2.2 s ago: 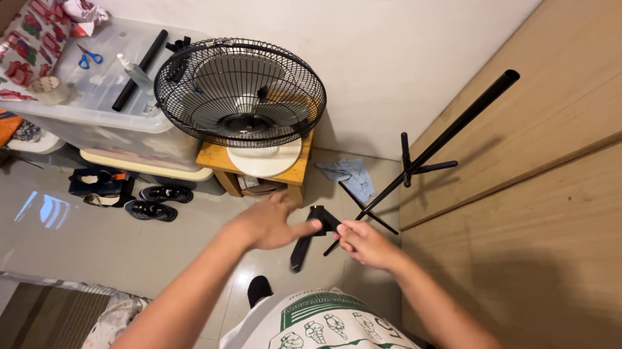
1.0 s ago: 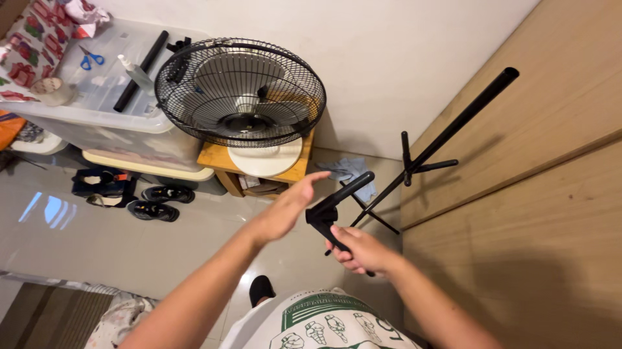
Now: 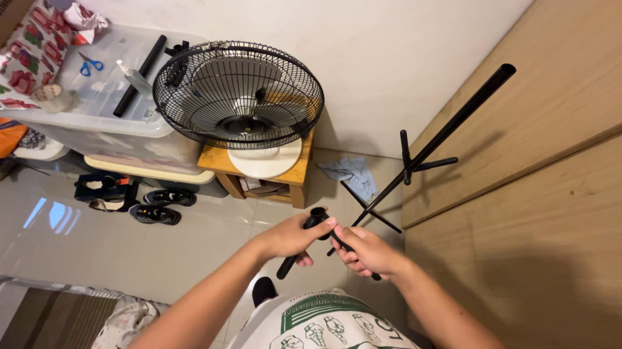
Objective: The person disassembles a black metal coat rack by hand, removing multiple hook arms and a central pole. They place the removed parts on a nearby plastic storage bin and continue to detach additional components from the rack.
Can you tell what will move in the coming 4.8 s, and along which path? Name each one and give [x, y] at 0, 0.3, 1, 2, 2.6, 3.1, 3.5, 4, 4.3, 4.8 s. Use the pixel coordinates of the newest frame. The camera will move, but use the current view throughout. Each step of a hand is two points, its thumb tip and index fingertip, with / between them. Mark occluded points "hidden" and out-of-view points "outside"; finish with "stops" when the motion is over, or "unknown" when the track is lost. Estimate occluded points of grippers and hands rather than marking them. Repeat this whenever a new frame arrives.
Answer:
black coat rack connector with hook arms: [313, 227] [315, 229] [317, 228] [325, 230] [314, 231] [309, 231] [314, 234] [315, 236] [311, 232] [323, 217]
short black hook arm: [354, 255] [358, 257] [354, 252] [351, 267] [338, 257] [341, 243] [344, 240] [348, 262] [333, 256] [348, 257]
left hand: [332, 222]/[325, 230] [335, 227]/[334, 217] [315, 196]/[332, 215] [341, 244]/[344, 225] [329, 226]/[310, 248] [326, 230]/[311, 252] [311, 214]/[293, 225] [338, 242]/[315, 236] [336, 214]/[298, 254] [334, 238]/[330, 199]
right hand: [339, 226]/[338, 248] [342, 227]/[341, 250] [341, 226]/[341, 245] [333, 246]/[329, 266] [321, 251]/[328, 258] [329, 238]/[334, 247] [337, 235]/[341, 251] [333, 244]/[335, 258] [325, 256]/[332, 255] [342, 238]/[338, 256]

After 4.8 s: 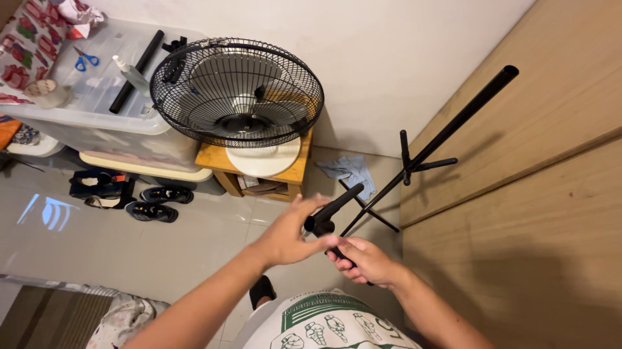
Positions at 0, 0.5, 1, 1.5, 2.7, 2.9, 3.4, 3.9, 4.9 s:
black coat rack connector with hook arms: [323, 220] [315, 230] [300, 216] [217, 217] [112, 154] [112, 143] [117, 139] [114, 142] [79, 143]
short black hook arm: [347, 260] [335, 248] [325, 232] [286, 228] [143, 15] [159, 42] [154, 54] [144, 57] [102, 60]
left hand: [334, 241]/[330, 203] [325, 210]/[310, 237] [309, 205]/[305, 214] [205, 198]/[220, 196] [87, 140]/[103, 142] [88, 131]/[101, 135] [93, 126]/[106, 136] [90, 131]/[103, 140] [53, 138]/[77, 125]
right hand: [341, 241]/[338, 259] [330, 245]/[338, 249] [320, 230]/[326, 242] [275, 211]/[264, 206] [154, 3]/[161, 5] [166, 29]/[169, 29] [154, 36]/[157, 40] [147, 42]/[152, 43] [84, 29]/[82, 23]

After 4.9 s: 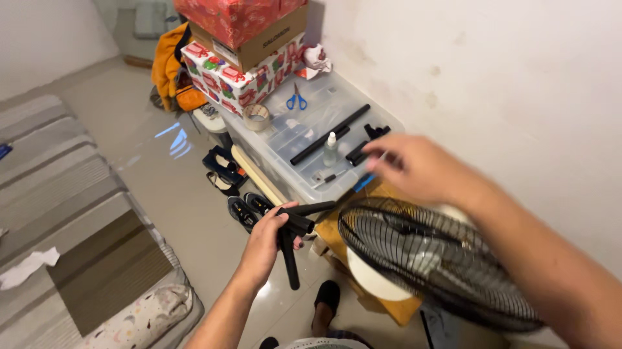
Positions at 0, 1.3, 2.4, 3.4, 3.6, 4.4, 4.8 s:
black coat rack connector with hook arms: [294, 225] [346, 322] [341, 313] [334, 297] [331, 296] stops
left hand: [283, 216]/[298, 205] [352, 338]/[349, 323] [342, 320]/[336, 311] [341, 309]/[330, 293] [335, 300]/[324, 288] [335, 298]/[323, 285] [338, 301]/[328, 287]
right hand: [372, 168]/[369, 154] [352, 336]/[366, 338] [345, 329]/[350, 325] [346, 307]/[348, 319] [344, 320]/[350, 306] [340, 313]/[347, 305] [343, 309]/[343, 322]

